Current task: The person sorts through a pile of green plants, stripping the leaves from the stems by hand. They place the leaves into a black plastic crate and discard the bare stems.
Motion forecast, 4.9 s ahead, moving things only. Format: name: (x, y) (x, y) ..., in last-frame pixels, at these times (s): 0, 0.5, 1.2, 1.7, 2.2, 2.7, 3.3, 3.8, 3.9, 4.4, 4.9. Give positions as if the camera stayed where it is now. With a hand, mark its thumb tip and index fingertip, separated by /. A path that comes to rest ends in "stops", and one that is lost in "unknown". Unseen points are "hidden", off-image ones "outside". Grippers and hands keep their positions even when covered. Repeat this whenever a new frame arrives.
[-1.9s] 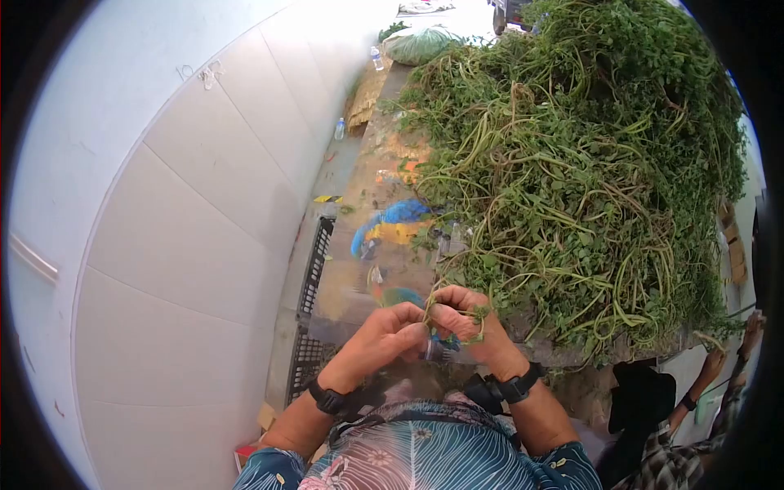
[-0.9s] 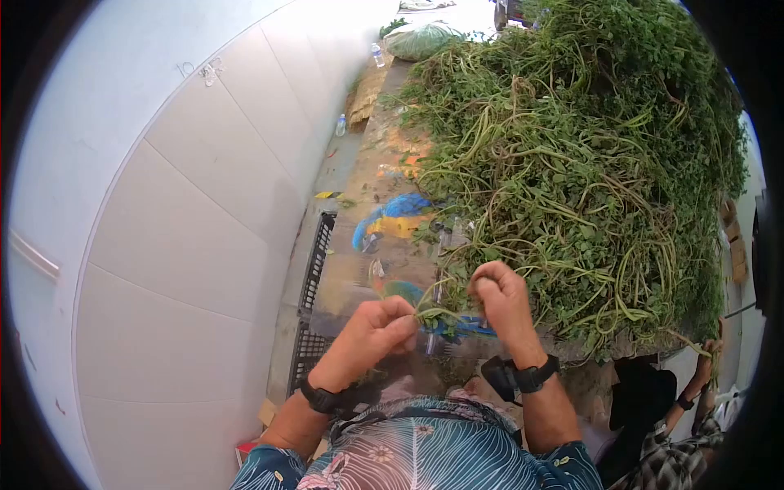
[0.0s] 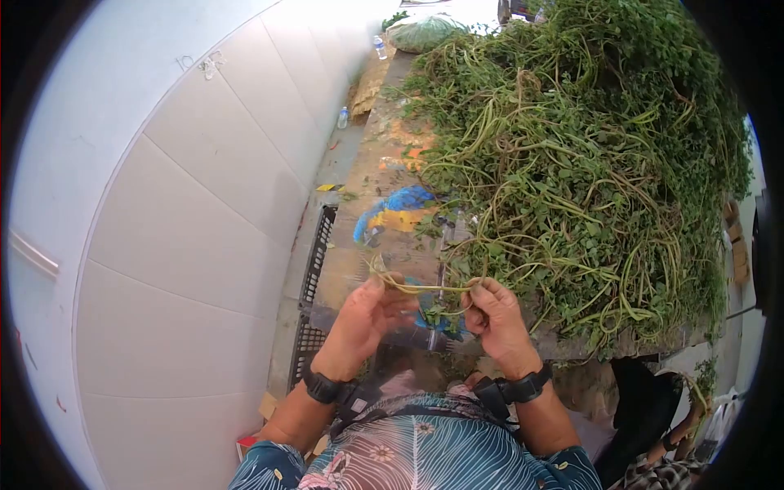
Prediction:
thin green plant stem: (429, 289) (440, 298) (432, 285) (414, 283) (411, 288) (409, 294) (401, 293) (489, 329) (495, 345) (362, 356) hidden
left hand: (384, 281)/(400, 280) (410, 310)/(410, 295) (421, 298)/(423, 297) (420, 292)/(421, 296) (416, 309)/(413, 302) (416, 318)/(412, 314) (411, 321)/(413, 320) (483, 352)/(486, 353) (496, 360)/(497, 360) (357, 375)/(360, 373) (301, 371)/(303, 362)
right hand: (475, 287)/(469, 287) (481, 277)/(476, 285) (438, 315)/(435, 315) (438, 316)/(433, 313) (440, 316)/(437, 312) (440, 324)/(436, 321) (472, 308)/(469, 308) (495, 333)/(493, 327) (504, 343)/(499, 334) (586, 345)/(579, 342) (627, 314)/(635, 306)

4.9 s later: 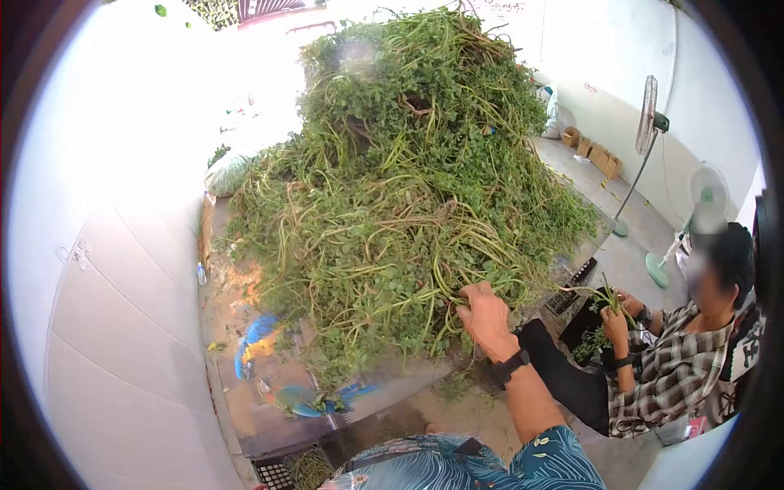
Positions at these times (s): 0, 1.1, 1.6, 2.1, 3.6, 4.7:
thick branching green plant stem: (456, 294) (290, 257) (295, 312) (258, 326) (244, 338) (233, 383)
left hand: outside/(266, 489) (305, 360)/(298, 340) (293, 312)/(300, 312) (262, 326)/(271, 330) (192, 317)/(210, 316) (208, 368)/(215, 366)
right hand: (462, 308)/(465, 297) (287, 268)/(292, 261) (328, 298)/(325, 292) (298, 311)/(295, 291) (299, 334)/(294, 334) (316, 312)/(306, 307)

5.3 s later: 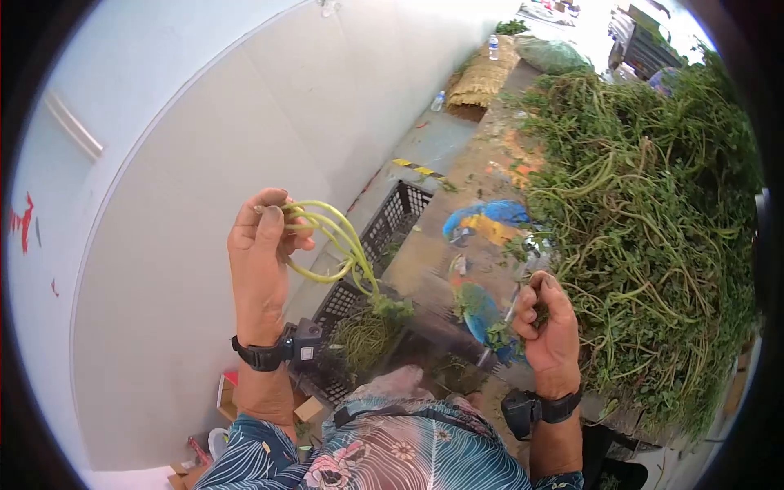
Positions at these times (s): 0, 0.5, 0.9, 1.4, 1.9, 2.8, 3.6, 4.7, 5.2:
thick branching green plant stem: (333, 239) (302, 252) (355, 262) (466, 320) (376, 341) (457, 313) (455, 324) (411, 289) (464, 275)
left hand: (274, 204)/(284, 194) (256, 231)/(264, 219) (303, 223)/(321, 205) (468, 216)/(486, 247) (371, 193)/(383, 232) (451, 241)/(463, 256) (461, 243)/(476, 264) (388, 195)/(405, 195) (432, 209)/(447, 216)
right hand: (550, 279)/(538, 279) (438, 307)/(429, 310) (433, 316)/(427, 295) (495, 338)/(503, 292) (519, 317)/(514, 318) (504, 348)/(496, 349) (488, 335)/(486, 313) (560, 326)/(554, 325) (516, 332)/(511, 324)

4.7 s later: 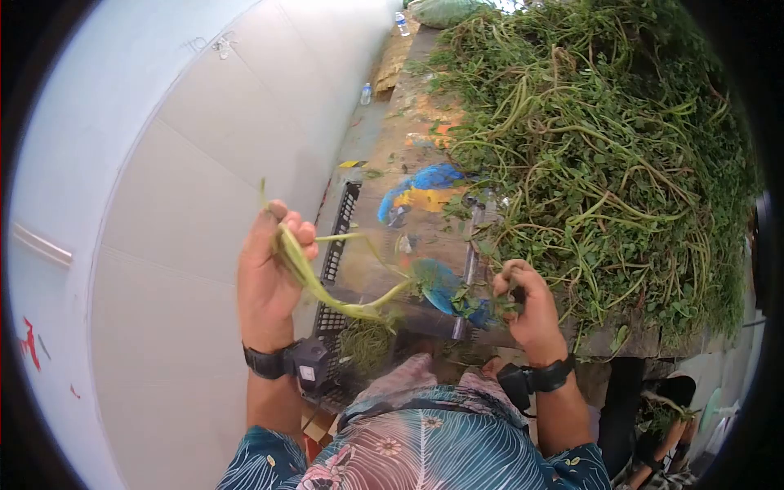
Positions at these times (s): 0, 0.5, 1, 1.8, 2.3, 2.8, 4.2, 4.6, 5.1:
thick branching green plant stem: (321, 288) (361, 259) (368, 268) (355, 267) (340, 263) (368, 250) (382, 232) (374, 235) (387, 253)
left hand: (268, 212)/(282, 206) (303, 209)/(324, 210) (312, 210)/(328, 215) (287, 208)/(303, 207) (281, 203)/(298, 202) (303, 192)/(325, 191) (314, 184)/(330, 182) (304, 186)/(322, 185) (313, 166)/(332, 167)
right hand: (516, 273)/(508, 274) (456, 297)/(450, 289) (450, 309)/(445, 301) (473, 296)/(472, 289) (487, 293)/(479, 288) (450, 294)/(447, 293) (470, 303)/(460, 301) (485, 301)/(474, 302) (487, 318)/(474, 316)

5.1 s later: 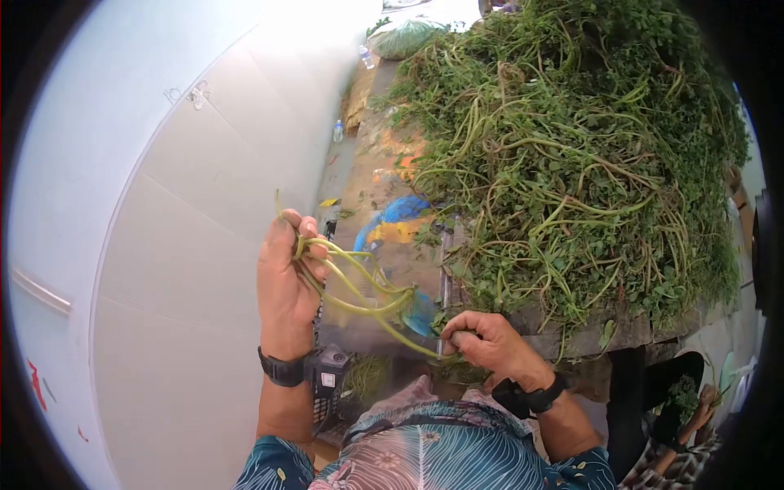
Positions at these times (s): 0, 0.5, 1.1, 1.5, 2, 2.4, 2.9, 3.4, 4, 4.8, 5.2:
thick branching green plant stem: (353, 288) (395, 287) (386, 286) (372, 287) (379, 269) (387, 268) (362, 261) (368, 268) (244, 362) (226, 358) (278, 336)
left hand: (279, 219)/(296, 218) (311, 190)/(326, 187) (316, 211)/(335, 213) (290, 207)/(314, 207) (305, 197)/(325, 195) (309, 200)/(328, 195) (275, 203)/(294, 200) (317, 203)/(335, 209) (175, 297)/(193, 302) (203, 330)/(215, 333) (261, 304)/(282, 310)
right hand: (458, 336)/(446, 336) (497, 297)/(494, 282) (492, 313)/(492, 310) (512, 313)/(508, 315) (486, 336)/(477, 340) (464, 314)/(454, 295) (478, 302)/(468, 307) (492, 289)/(473, 286) (476, 240)/(462, 252) (283, 215)/(290, 210) (267, 295)/(265, 298)

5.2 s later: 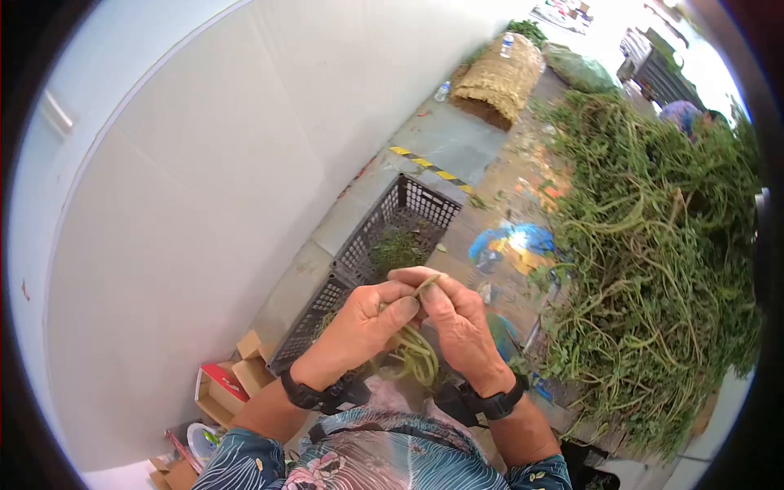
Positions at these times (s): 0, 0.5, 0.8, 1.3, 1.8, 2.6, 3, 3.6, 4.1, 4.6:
thick branching green plant stem: (413, 345) (584, 384) (606, 407) (585, 398) (599, 420) (593, 397) (594, 395) (584, 392) (589, 391) (593, 383)
left hand: (418, 299)/(424, 308) (616, 331)/(607, 329) (649, 376)/(647, 359) (592, 375)/(602, 359) (613, 387)/(620, 371) (598, 394)/(617, 369) (600, 398)/(614, 376) (595, 381)/(601, 364) (603, 348)/(599, 336) (601, 368)/(604, 359)
right hand: (425, 287)/(402, 278) (640, 356)/(642, 346) (614, 393)/(609, 383) (606, 389)/(609, 378) (641, 371)/(633, 367) (597, 396)/(587, 391) (600, 387)/(591, 380) (595, 389)/(600, 380) (621, 372)/(612, 364) (603, 378)/(601, 363)

